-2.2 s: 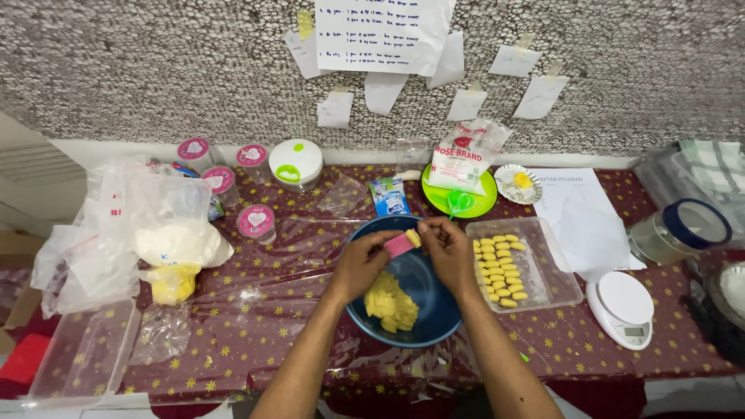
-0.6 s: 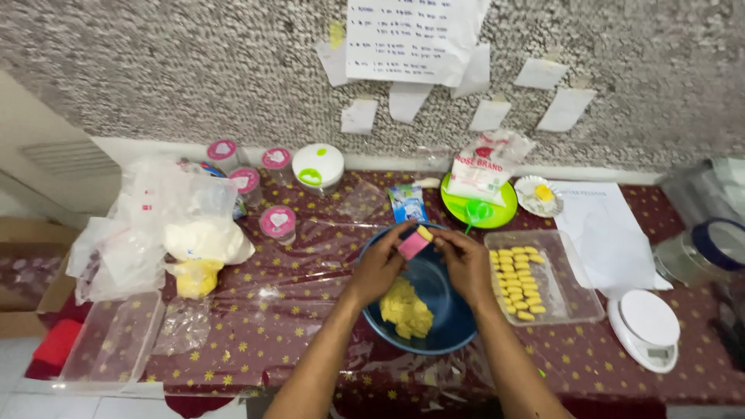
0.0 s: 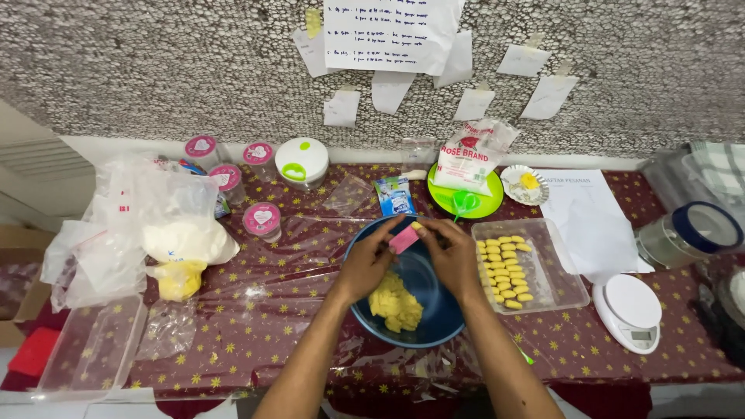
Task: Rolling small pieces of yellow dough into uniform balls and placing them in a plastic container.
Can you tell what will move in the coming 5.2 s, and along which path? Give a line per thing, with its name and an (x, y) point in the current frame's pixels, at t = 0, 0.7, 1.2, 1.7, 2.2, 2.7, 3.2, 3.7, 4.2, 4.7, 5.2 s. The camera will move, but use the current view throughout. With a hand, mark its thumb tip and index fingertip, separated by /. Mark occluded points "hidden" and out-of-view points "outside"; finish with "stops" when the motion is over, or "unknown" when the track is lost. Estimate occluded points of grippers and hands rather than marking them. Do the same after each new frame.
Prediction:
pink plastic dough mold: (403, 240) (402, 233) (394, 226) (397, 227) (397, 228) (396, 228) (395, 224) (394, 226) (390, 226) (390, 225) (397, 227)
small rolled yellow dough piece: (417, 227) (425, 218) (419, 229) (432, 209) (527, 246) (525, 248) (523, 251) stops
left hand: (391, 253)/(404, 215) (388, 248)/(401, 217) (383, 245)/(391, 217) (395, 245)/(396, 218) (396, 242)/(396, 215) (394, 244)/(393, 217) (394, 241)/(394, 214) (392, 240)/(393, 215) (388, 240)/(391, 219) (386, 237)/(390, 215) (391, 243)/(398, 216)
right hand: (417, 231)/(416, 223) (431, 225)/(427, 207) (429, 225)/(418, 223) (440, 213)/(438, 204) (535, 255)/(530, 243) (536, 260)/(531, 248) (474, 238)/(474, 226) (385, 282)/(384, 278) (399, 275)/(388, 259) (402, 250)/(407, 241) (403, 240)/(400, 233)

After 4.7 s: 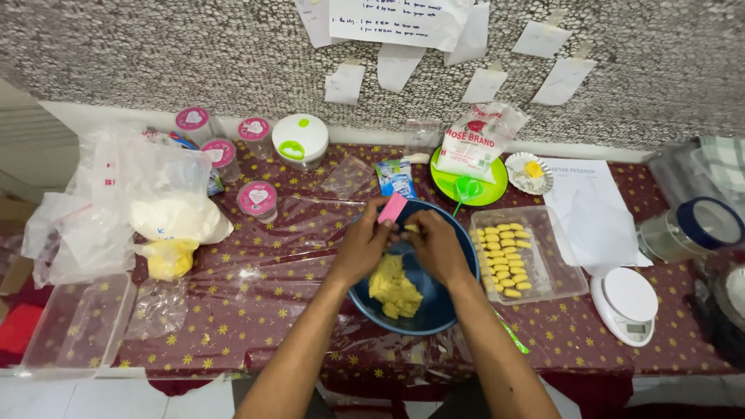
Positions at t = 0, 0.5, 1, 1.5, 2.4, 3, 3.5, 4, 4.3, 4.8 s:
flattened yellow dough piece: (412, 228) (410, 223) (399, 219) (387, 215) hidden hidden (403, 232) stops
left hand: (388, 222)/(393, 200) (394, 228)/(401, 201) (397, 228)/(406, 203) (389, 222)/(400, 208) (391, 233)/(409, 215) (399, 236)/(404, 200) (393, 229)/(401, 200) (398, 234)/(403, 202) (400, 236)/(404, 200) (394, 231)/(403, 201)
right hand: (403, 236)/(408, 226) (406, 226)/(403, 218) (399, 232)/(397, 224) (399, 258)/(390, 257) (405, 228)/(395, 227) (399, 235)/(394, 221) (397, 237)/(395, 224) (398, 238)/(394, 221) (396, 240)/(394, 223) (394, 244)/(395, 225)

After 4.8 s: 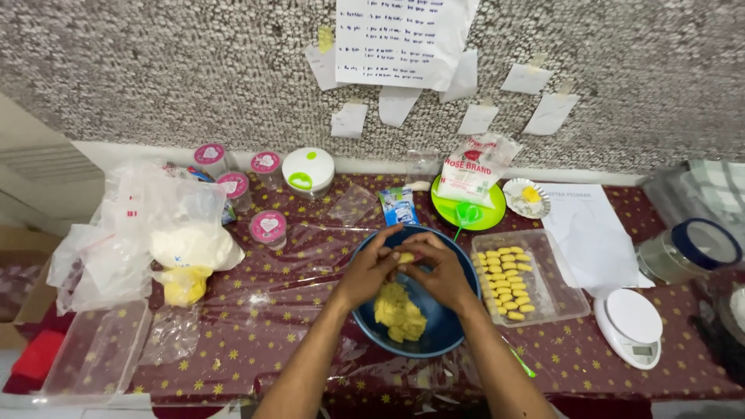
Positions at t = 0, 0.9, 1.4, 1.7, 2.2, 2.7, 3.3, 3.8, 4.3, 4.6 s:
left hand: (396, 255)/(404, 227) (397, 257)/(400, 230) (401, 260)/(407, 242) (400, 257)/(408, 240) (399, 257)/(405, 243) (395, 251)/(403, 238) (404, 254)/(409, 247) (404, 257)/(407, 249) (403, 258)/(407, 253) (403, 259)/(407, 256)
right hand: (397, 268)/(397, 250) (400, 261)/(398, 243) (404, 254)/(402, 242) (412, 249)/(408, 241) (402, 253)/(404, 238) (398, 265)/(404, 240) (410, 251)/(405, 241) stops

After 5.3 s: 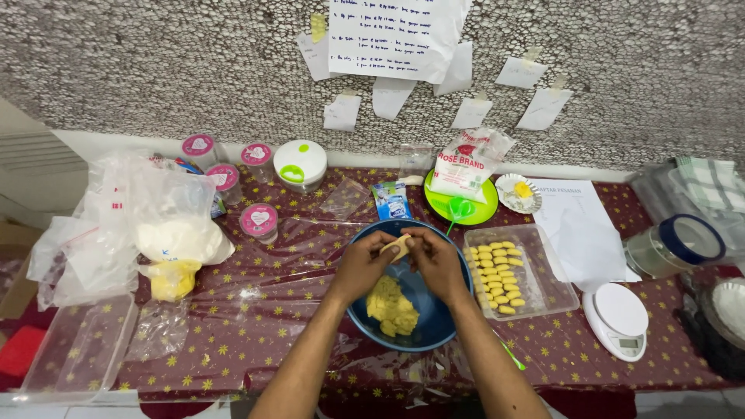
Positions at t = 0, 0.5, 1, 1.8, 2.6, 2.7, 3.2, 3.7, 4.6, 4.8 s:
left hand: (398, 249)/(403, 241) (404, 254)/(404, 251) (396, 243)/(400, 252) (392, 245)/(403, 247) (402, 256)/(407, 245) (403, 258)/(406, 250) (401, 253)/(402, 257) (394, 244)/(398, 249) (388, 244)/(397, 227) (387, 245)/(395, 228)
right hand: (409, 241)/(402, 233) (405, 242)/(402, 245) (401, 247)/(400, 244) (406, 244)/(403, 235) (405, 242)/(406, 237) (403, 243)/(404, 239) (411, 240)/(408, 246) (388, 277)/(386, 278) (403, 246)/(405, 241) (396, 252)/(407, 243)

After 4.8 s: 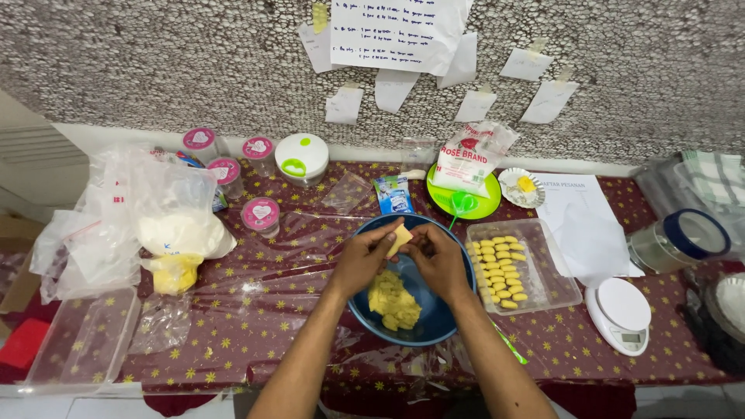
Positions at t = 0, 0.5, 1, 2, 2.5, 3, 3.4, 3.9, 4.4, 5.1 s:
left hand: (389, 240)/(397, 223) (393, 257)/(402, 217) (385, 248)/(402, 217) (391, 241)/(405, 236) (402, 248)/(408, 250) (397, 241)/(404, 247) (398, 241)/(405, 250) (390, 243)/(406, 233) (384, 239)/(398, 220) (387, 241)/(400, 221)
right hand: (398, 246)/(409, 238) (406, 236)/(407, 231) (408, 235)/(408, 229) (406, 237)/(406, 230) (409, 233)/(412, 247) (405, 236)/(403, 234) (404, 239)/(404, 235) (412, 235)/(408, 230) (398, 245)/(410, 219) (401, 245)/(410, 224)

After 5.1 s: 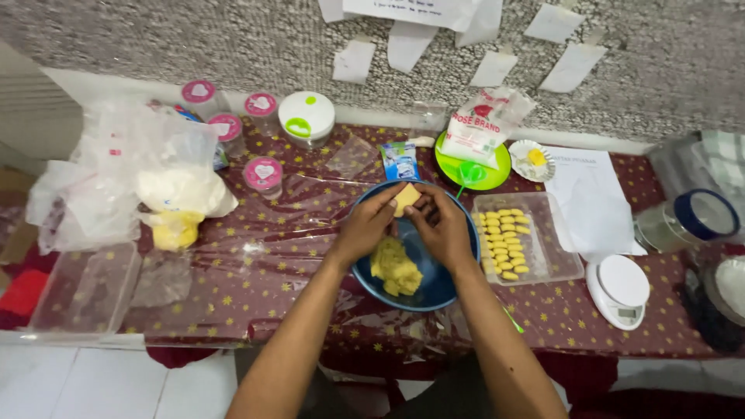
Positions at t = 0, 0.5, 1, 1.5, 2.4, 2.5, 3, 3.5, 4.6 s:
right hand: (407, 209)/(417, 187) (408, 203)/(417, 184) (407, 207)/(414, 188) (407, 206)/(417, 183) (416, 197)/(416, 186) (416, 197)/(416, 187) (414, 197)/(416, 185) stops

